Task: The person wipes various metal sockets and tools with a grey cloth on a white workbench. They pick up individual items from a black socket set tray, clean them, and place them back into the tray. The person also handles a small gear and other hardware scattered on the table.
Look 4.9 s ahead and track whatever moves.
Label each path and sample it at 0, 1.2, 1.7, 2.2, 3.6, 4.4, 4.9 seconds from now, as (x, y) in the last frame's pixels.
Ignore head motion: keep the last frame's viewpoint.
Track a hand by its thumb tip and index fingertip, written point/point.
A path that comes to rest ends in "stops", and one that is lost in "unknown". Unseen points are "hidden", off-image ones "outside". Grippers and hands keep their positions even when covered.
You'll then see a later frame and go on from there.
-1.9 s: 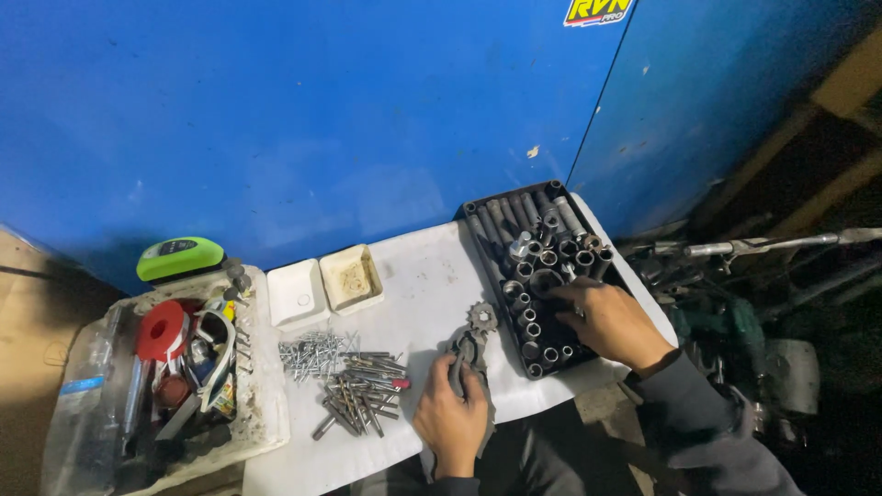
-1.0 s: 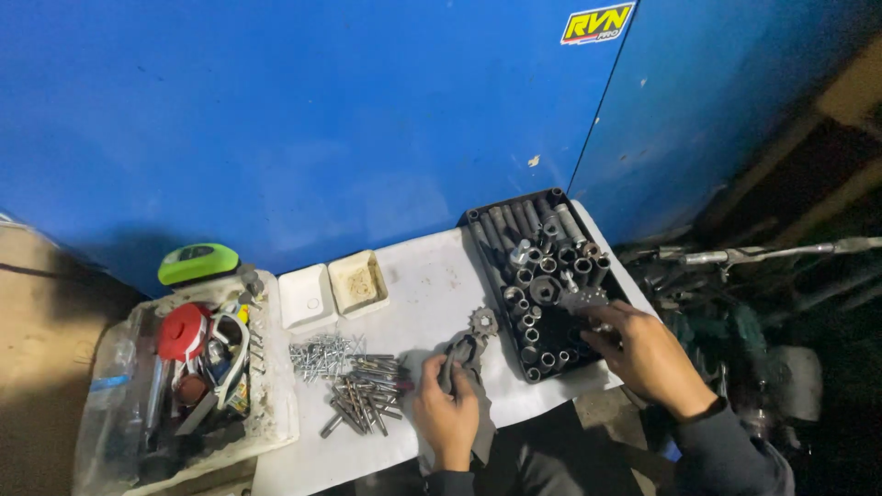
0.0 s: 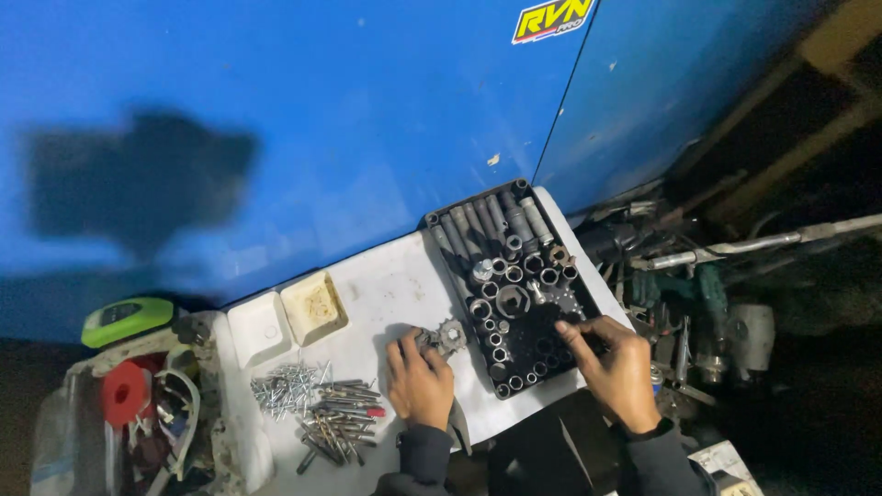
grey cloth: (418, 350) (418, 381) stops
short dark socket: (569, 273) (569, 273) (571, 278) (610, 323) hidden hidden hidden
dark socket with bright rim: (549, 277) (549, 277) (549, 277) (549, 277) (558, 290) (595, 322) (594, 320)
left hand: (430, 355)/(418, 332) (475, 371)/(464, 349) stops
right hand: (561, 335)/(575, 340) (610, 363)/(613, 343) (569, 299)/(573, 270) (609, 342)/(601, 311) (567, 308)/(553, 281) (601, 334)/(598, 318) (590, 346)/(585, 314)

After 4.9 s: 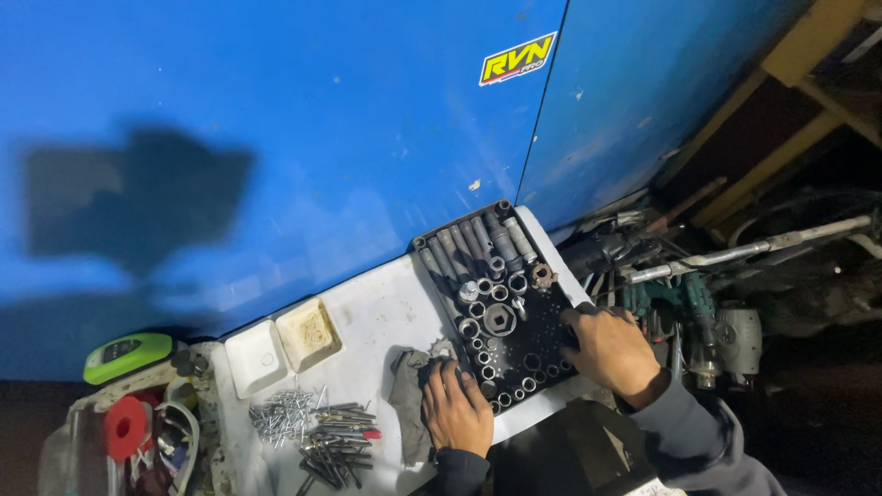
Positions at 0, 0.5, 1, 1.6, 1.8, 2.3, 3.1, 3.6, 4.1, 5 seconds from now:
rusty notched socket: (542, 276) (546, 275) (543, 275) (555, 296) (554, 295) (557, 293) hidden hidden hidden hidden
medium steel socket: (517, 284) (517, 284) (517, 284) (517, 284) (517, 284) (517, 284) (517, 284) (518, 279) (547, 266) (550, 279)
right hand: (573, 354)/(568, 323) (554, 293)/(546, 263) (557, 288)/(543, 262) (566, 314)/(552, 285) (566, 314)/(547, 287) (569, 293)/(551, 295) (561, 290)/(545, 278) (531, 291)/(512, 269) (559, 281)/(542, 260) (553, 293)/(556, 282)

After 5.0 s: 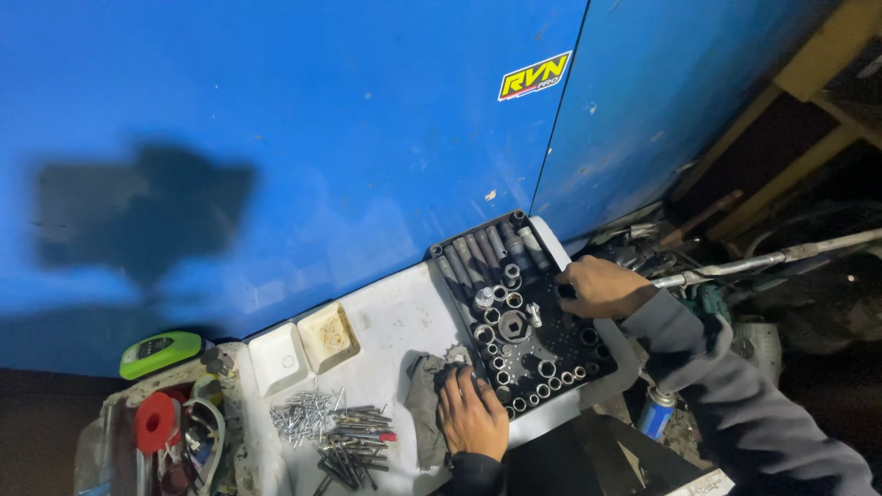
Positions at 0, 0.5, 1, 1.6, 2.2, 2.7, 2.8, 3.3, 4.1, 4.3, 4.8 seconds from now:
chrome universal joint: (533, 314) (534, 312) (541, 300) (554, 266) (554, 282) stops
grey steel socket: (547, 369) (547, 369) (547, 369) (547, 369) (547, 369) (547, 369) (547, 369) (547, 369) (540, 352) (533, 331) (530, 328)
right hand: (569, 304)/(572, 294) (555, 321)/(532, 294) (557, 306)/(545, 290) (567, 273)/(563, 256) (580, 271)/(563, 260) (578, 279)/(555, 270) (579, 278)/(556, 269) (586, 274)/(550, 255) (547, 370)/(552, 356) (534, 367)/(536, 348) (525, 365)/(509, 342)

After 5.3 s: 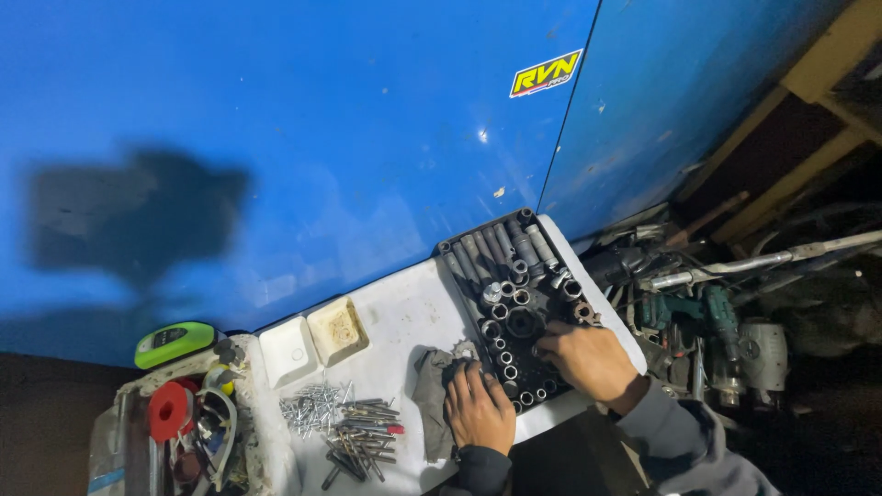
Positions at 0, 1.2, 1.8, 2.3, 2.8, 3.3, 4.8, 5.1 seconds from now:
large wide hex socket: (521, 322) (521, 322) (521, 322) (521, 322) (521, 322) (524, 343) (529, 366) (529, 366)
grey steel socket: (554, 328) (536, 305) (549, 316) (584, 293) (543, 319) hidden hidden hidden
right hand: (550, 356)/(542, 345) (545, 344)/(540, 326) (558, 354)/(564, 343) (605, 281)/(578, 292) (537, 352)/(527, 333) (541, 357)/(529, 356) (574, 347)/(552, 331) (565, 347)/(556, 341)

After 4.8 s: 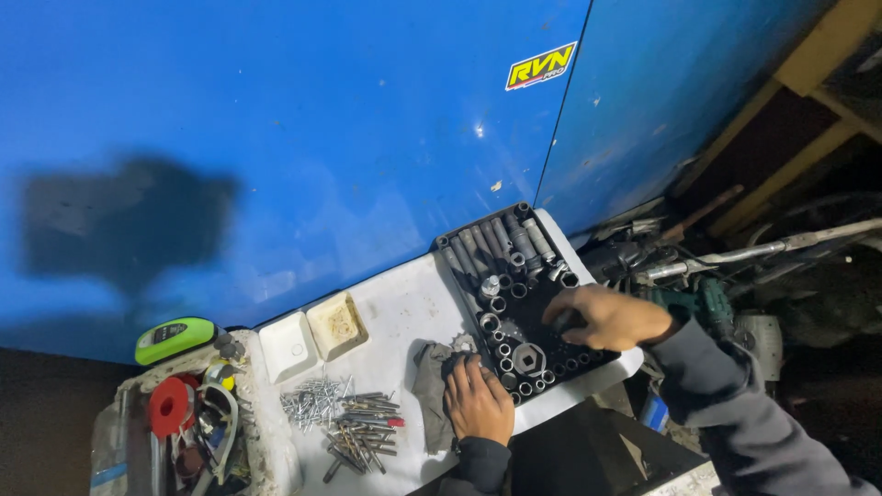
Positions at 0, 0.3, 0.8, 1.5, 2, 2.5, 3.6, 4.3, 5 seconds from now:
right hand: (572, 339)/(551, 323) (563, 339)/(555, 334) (558, 349)/(556, 346) (497, 296)/(493, 265) (518, 313)/(511, 306) (531, 318)/(521, 313) (576, 374)/(555, 338) (535, 306)/(526, 281) (585, 340)/(588, 338)

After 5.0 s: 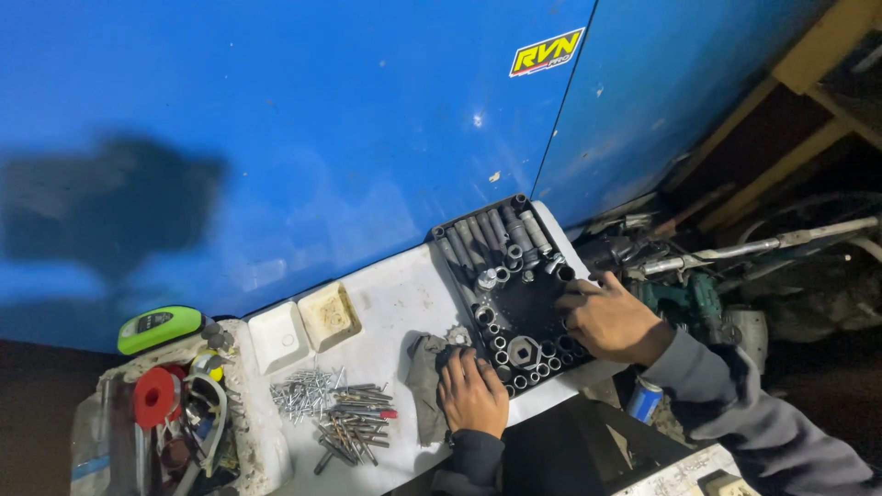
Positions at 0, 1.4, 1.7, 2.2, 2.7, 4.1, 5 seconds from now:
shiny chrome socket adapter: (487, 278) (487, 278) (487, 278) (487, 278) (487, 278) (489, 281) (502, 304)
small chrome socket: hidden hidden (505, 284) (510, 326) stops
right hand: (578, 332)/(580, 330) (518, 290)/(516, 274) (514, 293)/(509, 283) (524, 338)/(511, 331) (533, 283)/(536, 274) (492, 288)/(491, 283) (511, 317)/(499, 303)

